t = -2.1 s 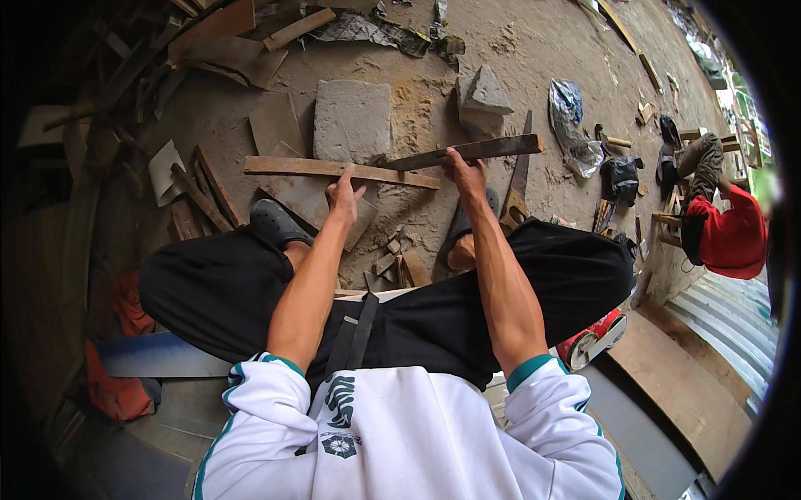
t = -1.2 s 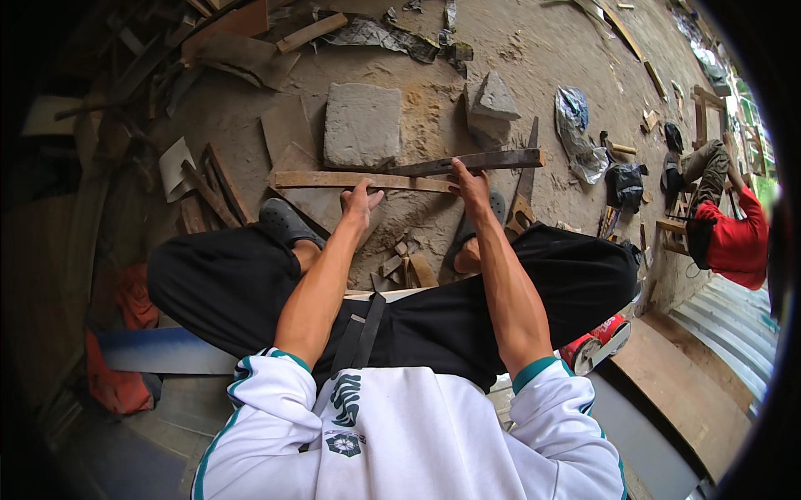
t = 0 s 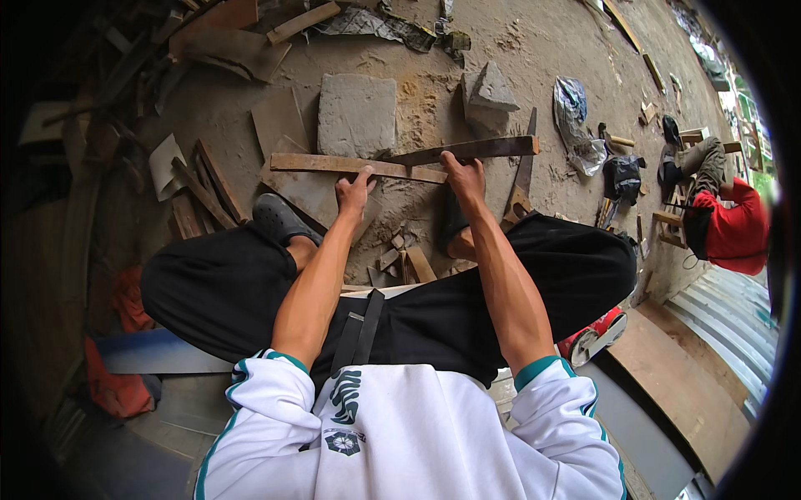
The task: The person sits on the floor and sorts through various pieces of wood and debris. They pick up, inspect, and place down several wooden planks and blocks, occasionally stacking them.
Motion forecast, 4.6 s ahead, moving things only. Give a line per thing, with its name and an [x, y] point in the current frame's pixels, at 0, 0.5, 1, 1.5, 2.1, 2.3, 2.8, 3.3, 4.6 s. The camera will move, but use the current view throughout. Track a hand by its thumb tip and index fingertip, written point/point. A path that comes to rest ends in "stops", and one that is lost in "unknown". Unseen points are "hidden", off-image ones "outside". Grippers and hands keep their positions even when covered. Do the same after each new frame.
left hand: [370, 169]/[364, 169] [371, 169]/[363, 177] [355, 165]/[355, 169] [344, 163]/[347, 169] [342, 165]/[348, 171] [343, 165]/[350, 171] [344, 164]/[348, 170] [347, 165]/[353, 173] [360, 173]/[358, 175]

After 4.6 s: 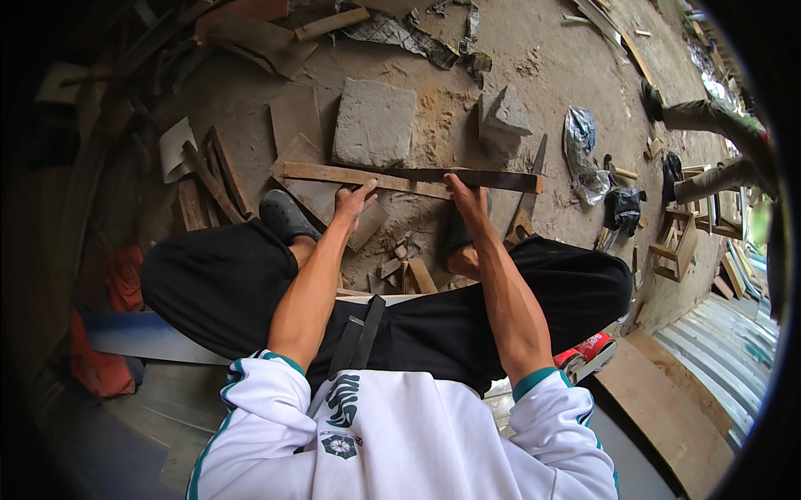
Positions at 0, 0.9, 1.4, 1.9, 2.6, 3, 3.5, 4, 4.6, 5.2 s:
light brown wooden strip: [368, 180] [351, 158] [307, 191] [241, 191] [263, 245] [256, 227] [257, 187] [313, 151] [370, 126] [338, 148]
dark wooden strip: [468, 177] [462, 157] [411, 126] [243, 161] [280, 193] [301, 182] [403, 168] [427, 181] [416, 191] [416, 191]
long dark wooden strip: [213, 184] [213, 184] [213, 184] [213, 184] [213, 184] [228, 187] [231, 143] [291, 96] [392, 66] [333, 125]
left hand: [372, 180]/[369, 182] [345, 147]/[332, 159] [257, 186]/[271, 186] [199, 176]/[209, 176] [254, 220]/[231, 233] [253, 202]/[235, 218] [250, 163]/[254, 160] [321, 129]/[324, 127] [367, 80]/[386, 86] [295, 90]/[333, 86]
right hand: [449, 176]/[448, 179] [464, 140]/[458, 151] [420, 106]/[420, 112] [269, 152]/[272, 150] [306, 190]/[314, 178] [328, 175]/[330, 158] [412, 158]/[422, 146] [418, 139]/[429, 136] [412, 143]/[413, 150] [393, 200]/[386, 209]

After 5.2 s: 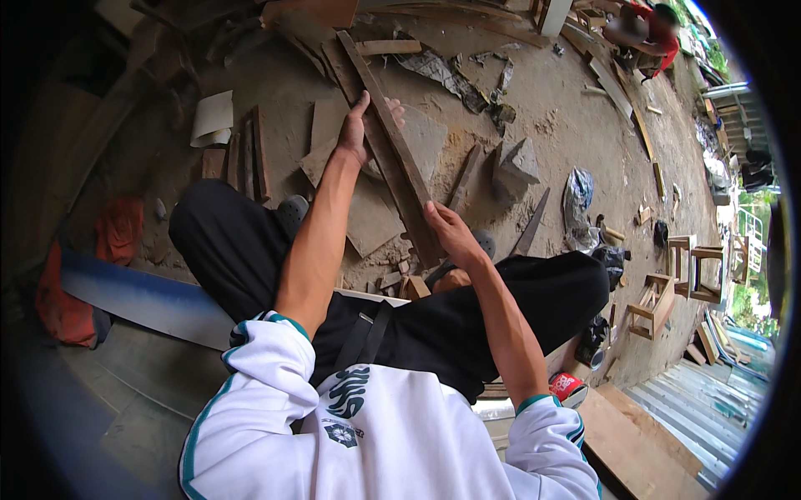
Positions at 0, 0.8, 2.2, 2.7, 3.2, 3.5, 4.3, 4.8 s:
light brown wooden strip: [382, 152] [378, 154] [363, 162] [378, 172] [402, 177] [413, 178] [413, 180] [418, 184]
long dark wooden strip: [390, 129] [389, 132] [492, 127] [514, 174] [523, 193] [530, 197] [517, 193] [519, 201]
left hand: [363, 90]/[390, 99] [377, 94]/[384, 97] [356, 138]/[366, 153] [374, 156]/[376, 165] [412, 172]/[405, 176] [420, 176]/[414, 178] [422, 178]/[416, 183] [420, 178]/[407, 184]
right hand: [426, 205]/[414, 215] [410, 227]/[407, 220] [461, 153]/[466, 153] [471, 170]/[477, 161] [490, 181]/[488, 178] [497, 185]/[495, 184] [481, 185]/[477, 192] [491, 191]/[487, 196]

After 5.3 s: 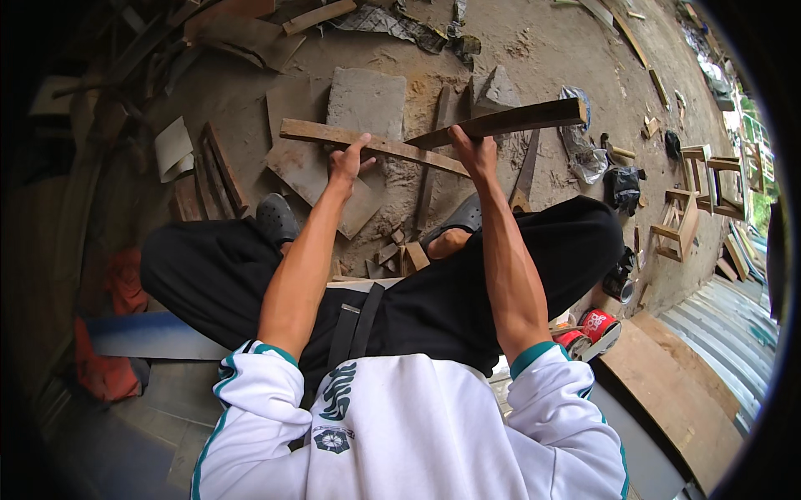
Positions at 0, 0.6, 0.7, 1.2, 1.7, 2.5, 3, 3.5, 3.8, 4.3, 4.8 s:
light brown wooden strip: [377, 145] [352, 164] [353, 165] [356, 160] [357, 161] [342, 165] [315, 167] [266, 217] [252, 218] [271, 207] [271, 201]
long dark wooden strip: [496, 124] [473, 128] [463, 136] [467, 149] [464, 147] [455, 155] [445, 105] [394, 106] [333, 156] [317, 152] [314, 166]
left hand: [368, 137]/[363, 140] [338, 160]/[338, 162] [339, 161]/[336, 164] [353, 155]/[343, 163] [353, 156]/[351, 161] [346, 158]/[345, 161] [303, 159]/[314, 163] [225, 195]/[235, 204] [234, 199]/[231, 212] [255, 181]/[230, 195] [260, 181]/[235, 185]
right hand: [452, 128]/[460, 131] [431, 140]/[428, 139] [428, 140]/[423, 143] [441, 150]/[435, 144] [431, 143]/[429, 141] [399, 168]/[401, 154] [394, 127]/[396, 135] [388, 132]/[395, 126] [334, 171]/[341, 160] [313, 170]/[321, 164] [312, 182]/[320, 177]

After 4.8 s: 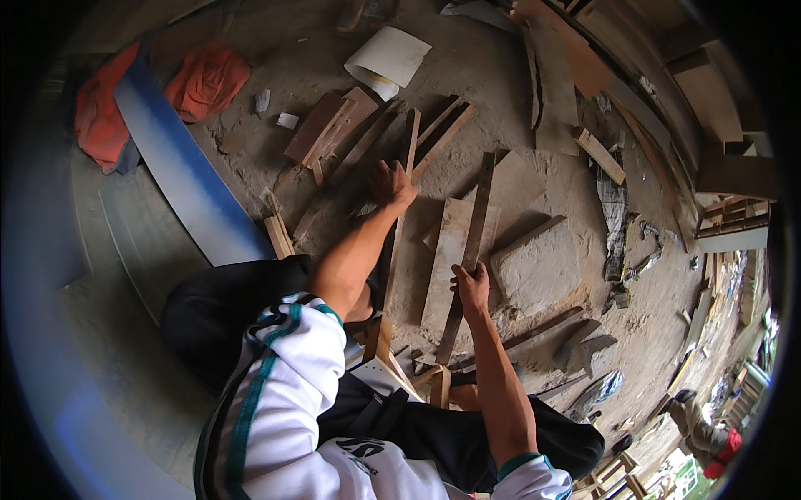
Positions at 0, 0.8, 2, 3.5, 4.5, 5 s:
light brown wooden strip: [400, 212] [381, 196] [401, 170] [554, 293] [524, 340] [525, 326]
long dark wooden strip: [471, 256] [465, 259] [506, 302] [555, 369] [535, 361] [535, 361]
brown wooden batten: [442, 140] [442, 140] [442, 140] [578, 296] [557, 339] [544, 344]
brown wooden batten: [423, 137] [423, 137] [414, 163] [586, 347] [530, 343] [513, 305]
left hand: [413, 187]/[391, 158] [393, 174]/[360, 151] [420, 159]/[389, 115] [587, 288]/[593, 228] [548, 341]/[549, 328] [554, 318]/[545, 313]
right hand: [456, 266]/[463, 265] [450, 271]/[459, 268] [491, 310]/[498, 310] [555, 363]/[558, 358] [557, 350]/[545, 322] [534, 340]/[539, 340]

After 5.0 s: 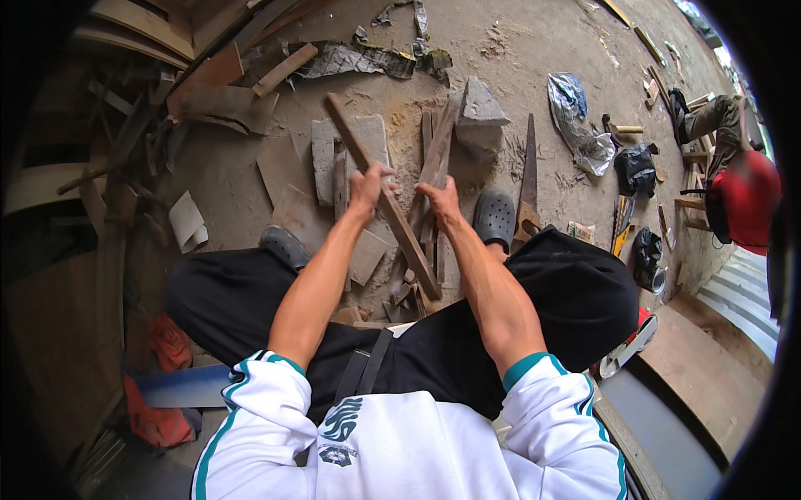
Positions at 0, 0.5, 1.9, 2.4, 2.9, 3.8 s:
light brown wooden strip: [384, 196] [336, 221] [374, 196] [368, 208] [362, 218] [349, 218]
brown wooden batten: [429, 175] [459, 196] [455, 185] stops
brown wooden batten: [342, 206] [342, 206] [446, 191] [433, 196] [370, 216] [355, 217]
left hand: [382, 164]/[385, 169] [347, 194]/[324, 193] [382, 153]/[368, 163] [356, 160]/[367, 172] [332, 164]/[360, 168] [323, 163]/[345, 171]
right hand: [418, 186]/[440, 175] [447, 200]/[470, 185] [442, 238]/[454, 231] [442, 229]/[443, 226] [375, 247]/[383, 219] [377, 257]/[382, 230]

